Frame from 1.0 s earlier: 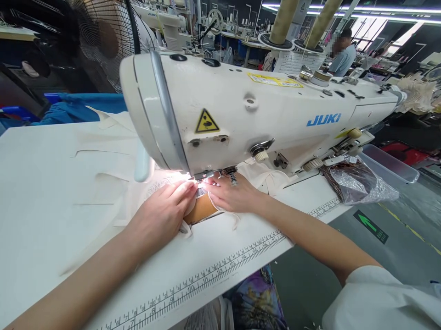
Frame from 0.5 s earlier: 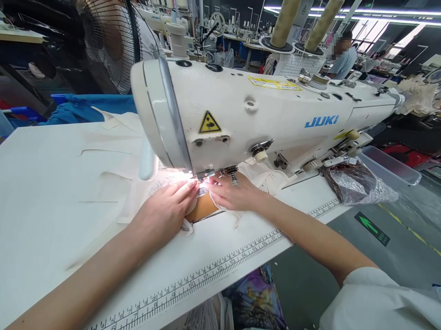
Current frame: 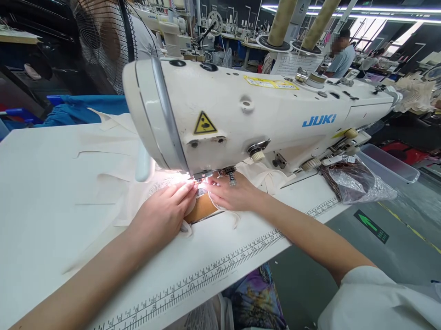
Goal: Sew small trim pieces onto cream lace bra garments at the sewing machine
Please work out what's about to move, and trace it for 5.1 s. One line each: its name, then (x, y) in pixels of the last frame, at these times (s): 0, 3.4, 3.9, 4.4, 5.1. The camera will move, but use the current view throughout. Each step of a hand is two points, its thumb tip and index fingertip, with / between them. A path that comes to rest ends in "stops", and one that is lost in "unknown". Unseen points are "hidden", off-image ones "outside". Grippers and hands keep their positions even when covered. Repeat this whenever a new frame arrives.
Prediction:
right hand: (211, 191)/(209, 191) (213, 179)/(206, 188) unknown

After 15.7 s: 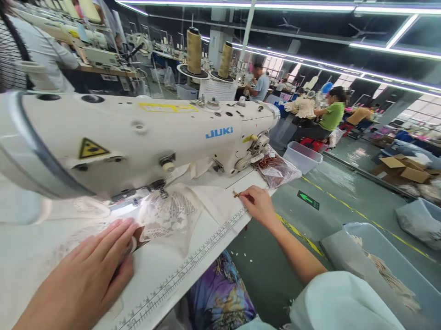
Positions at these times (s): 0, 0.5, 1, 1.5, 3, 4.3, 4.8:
cream lace bra garment: (141, 223) (116, 231) (118, 228) (121, 225) (127, 223) stops
small brown trim piece: (236, 194) (126, 228) (134, 223) stops
left hand: (136, 257)/(146, 223) (121, 259)/(137, 233) (116, 258)/(126, 223) (123, 257)/(133, 227) (120, 257)/(136, 227) (122, 258)/(138, 226) (122, 256)/(134, 228)
right hand: (244, 195)/(243, 198) (131, 235)/(135, 240) (143, 218)/(150, 222) (147, 215)/(150, 222) (150, 235)/(143, 224) (150, 228)/(140, 222) (151, 232)/(147, 224)

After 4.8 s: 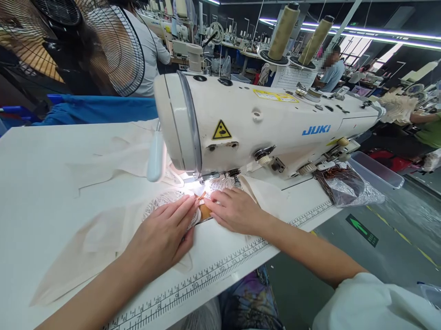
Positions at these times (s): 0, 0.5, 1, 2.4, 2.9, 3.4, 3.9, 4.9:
cream lace bra garment: (194, 198) (196, 187) stops
small brown trim piece: (201, 197) (202, 185) (203, 186) hidden hidden hidden hidden hidden
left hand: (192, 226)/(201, 205) (185, 205)/(199, 191) (188, 206)/(202, 192) stops
right hand: (211, 212)/(207, 203) (215, 193)/(209, 188) stops

